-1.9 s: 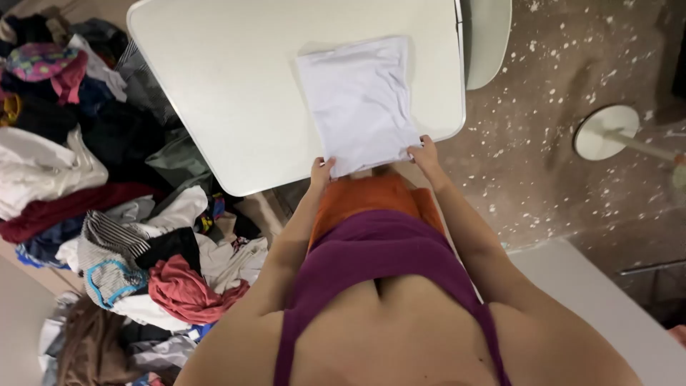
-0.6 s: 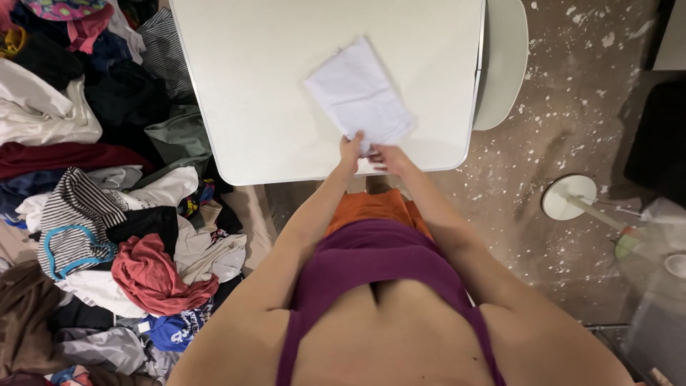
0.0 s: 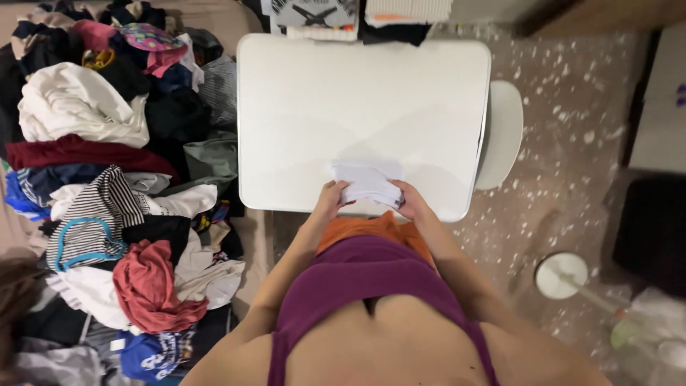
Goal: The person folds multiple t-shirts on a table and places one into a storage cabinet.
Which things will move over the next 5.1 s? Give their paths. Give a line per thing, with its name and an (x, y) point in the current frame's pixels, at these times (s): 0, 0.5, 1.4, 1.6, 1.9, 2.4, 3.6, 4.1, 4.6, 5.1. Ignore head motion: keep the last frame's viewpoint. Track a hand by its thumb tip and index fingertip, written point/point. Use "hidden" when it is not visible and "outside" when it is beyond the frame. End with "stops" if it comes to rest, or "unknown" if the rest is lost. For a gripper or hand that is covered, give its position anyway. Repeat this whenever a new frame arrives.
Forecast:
white t-shirt: (368, 184) outside outside outside outside outside outside stops
left hand: (346, 179)/(351, 181) (279, 7)/outside outside/(273, 2) outside/(276, 4) outside/(273, 8) outside (236, 226)/(217, 211) (173, 249)/(162, 237) (66, 314)/(40, 328) (89, 312)/(72, 312)
right hand: (392, 179)/(379, 180) outside outside outside outside outside (267, 182)/(250, 167) (169, 230)/(160, 221) (63, 283)/(55, 282) (52, 271)/(43, 265)

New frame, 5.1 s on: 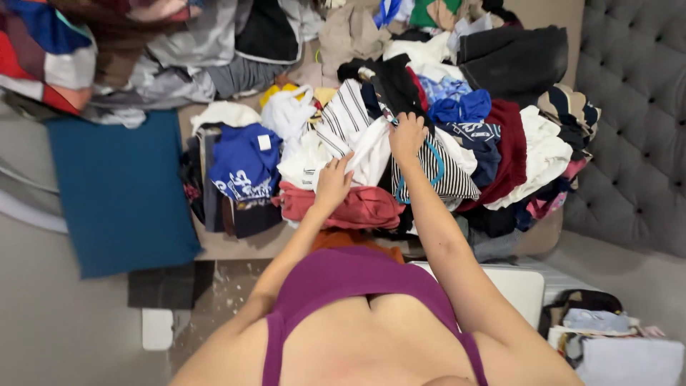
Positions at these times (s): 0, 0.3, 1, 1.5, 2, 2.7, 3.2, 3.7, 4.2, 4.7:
black t-shirt with anime print: (388, 84) (381, 85) (399, 162) (489, 291) outside (437, 356) (424, 342) (426, 340) (461, 385) outside
left hand: (353, 175)/(352, 155) (350, 159)/(350, 140) (350, 94)/(394, 91) (505, 256)/(497, 251) outside (455, 298)/(452, 290) (423, 287)/(404, 290) (428, 312)/(415, 296) (508, 328)/(505, 326) (574, 359)/(571, 349)
right hand: (390, 125)/(399, 118) (409, 108)/(416, 104) (484, 265)/(511, 260) outside outside outside outside outside outside outside

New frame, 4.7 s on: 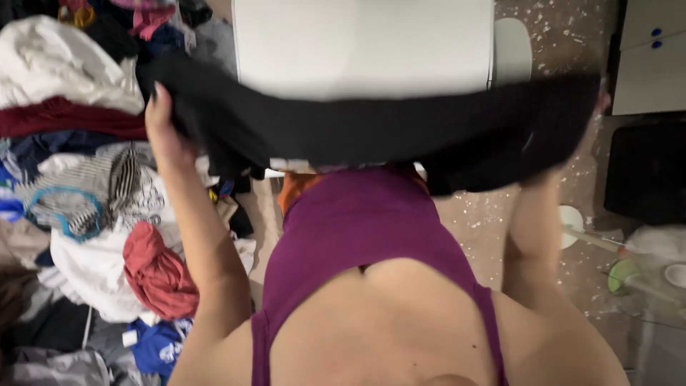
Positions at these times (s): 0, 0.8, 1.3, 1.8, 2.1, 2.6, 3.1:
black t-shirt with anime print: (370, 131) (340, 89) (322, 106) (365, 129) (346, 130) (344, 131) (340, 106)
left hand: (157, 86)/(173, 70) (159, 91)/(173, 80) (118, 124)/(119, 122) (218, 129)/(224, 129) (140, 112)/(138, 120) (150, 131)/(148, 133) (133, 22)/(115, 7)
right hand: (587, 112)/(549, 87) (519, 68)/(531, 53) (534, 86)/(534, 80) (539, 91)/(523, 85) (545, 82)/(532, 80) (538, 104)/(538, 89) (582, 33)/(588, 25)

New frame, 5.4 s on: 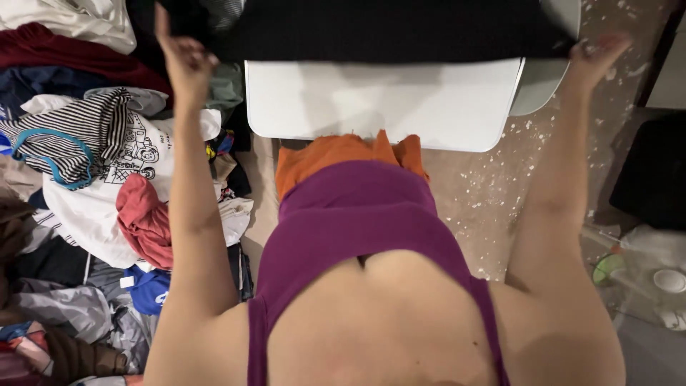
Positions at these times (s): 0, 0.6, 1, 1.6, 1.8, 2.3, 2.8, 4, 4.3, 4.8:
black t-shirt with anime print: (386, 29) (379, 68) (378, 57) (358, 52) (356, 47) (360, 51) (369, 50) (369, 86) (369, 90) (378, 92)
left hand: (209, 54)/(159, 12) (245, 130)/(229, 88) (254, 113)/(240, 92) (281, 27)/(262, 9) (279, 27)/(269, 17) (256, 106)/(262, 96) outside (265, 98)/(264, 88) (263, 119)/(265, 108) (263, 82)/(254, 76)
right hand: (574, 43)/(606, 20) (520, 119)/(515, 113) (431, 93)/(425, 84) (323, 36)/(340, 31) (322, 37)/(324, 30) (326, 104)/(313, 97) outside (471, 99)/(467, 90) (483, 114)/(478, 104) (475, 95)/(502, 90)

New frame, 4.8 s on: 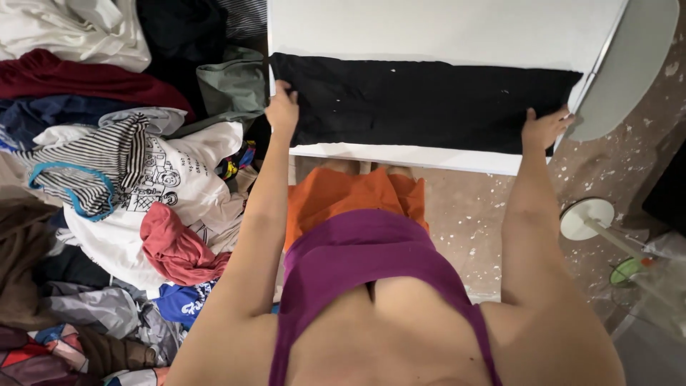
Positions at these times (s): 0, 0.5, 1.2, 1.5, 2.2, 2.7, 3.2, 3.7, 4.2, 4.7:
black t-shirt with anime print: (423, 105) (457, 110) (389, 107) (388, 109) (390, 108) (389, 88) (359, 113) (363, 135) outside outside
left hand: (298, 93)/(288, 86) (354, 121)/(355, 101) (335, 104)/(337, 105) (346, 108)/(338, 103) (355, 124)/(353, 115) (348, 105)/(369, 104) (312, 68)/(349, 67) (301, 99)/(331, 88) outside outside
right hand: (531, 109)/(564, 106) (583, 112)/(604, 111) (381, 181)/(383, 158) (426, 176)/(434, 161) (441, 111)/(450, 102) (351, 222)/(343, 211) (394, 135)/(399, 111) (391, 137)/(405, 110) outside outside

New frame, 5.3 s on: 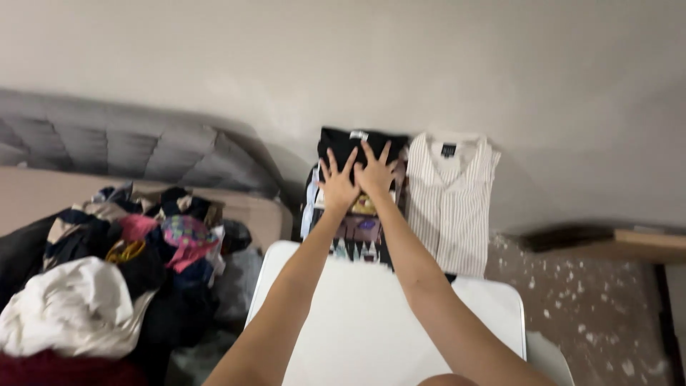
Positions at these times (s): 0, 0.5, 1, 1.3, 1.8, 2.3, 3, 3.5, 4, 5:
black t-shirt with anime print: (361, 196) (353, 201) (356, 191) (359, 191) (359, 178) (346, 217) stops
left hand: (362, 172)/(354, 148) (354, 176)/(348, 155) (357, 172)/(356, 148) (355, 169)/(357, 152) (347, 192)/(343, 173) (342, 242)/(322, 214) outside outside outside outside
right hand: (357, 163)/(364, 140) (353, 164)/(359, 138) (357, 169)/(362, 144) (362, 159)/(368, 141) (355, 191)/(362, 172) (343, 241)/(362, 224) outside/(336, 379) outside outside outside

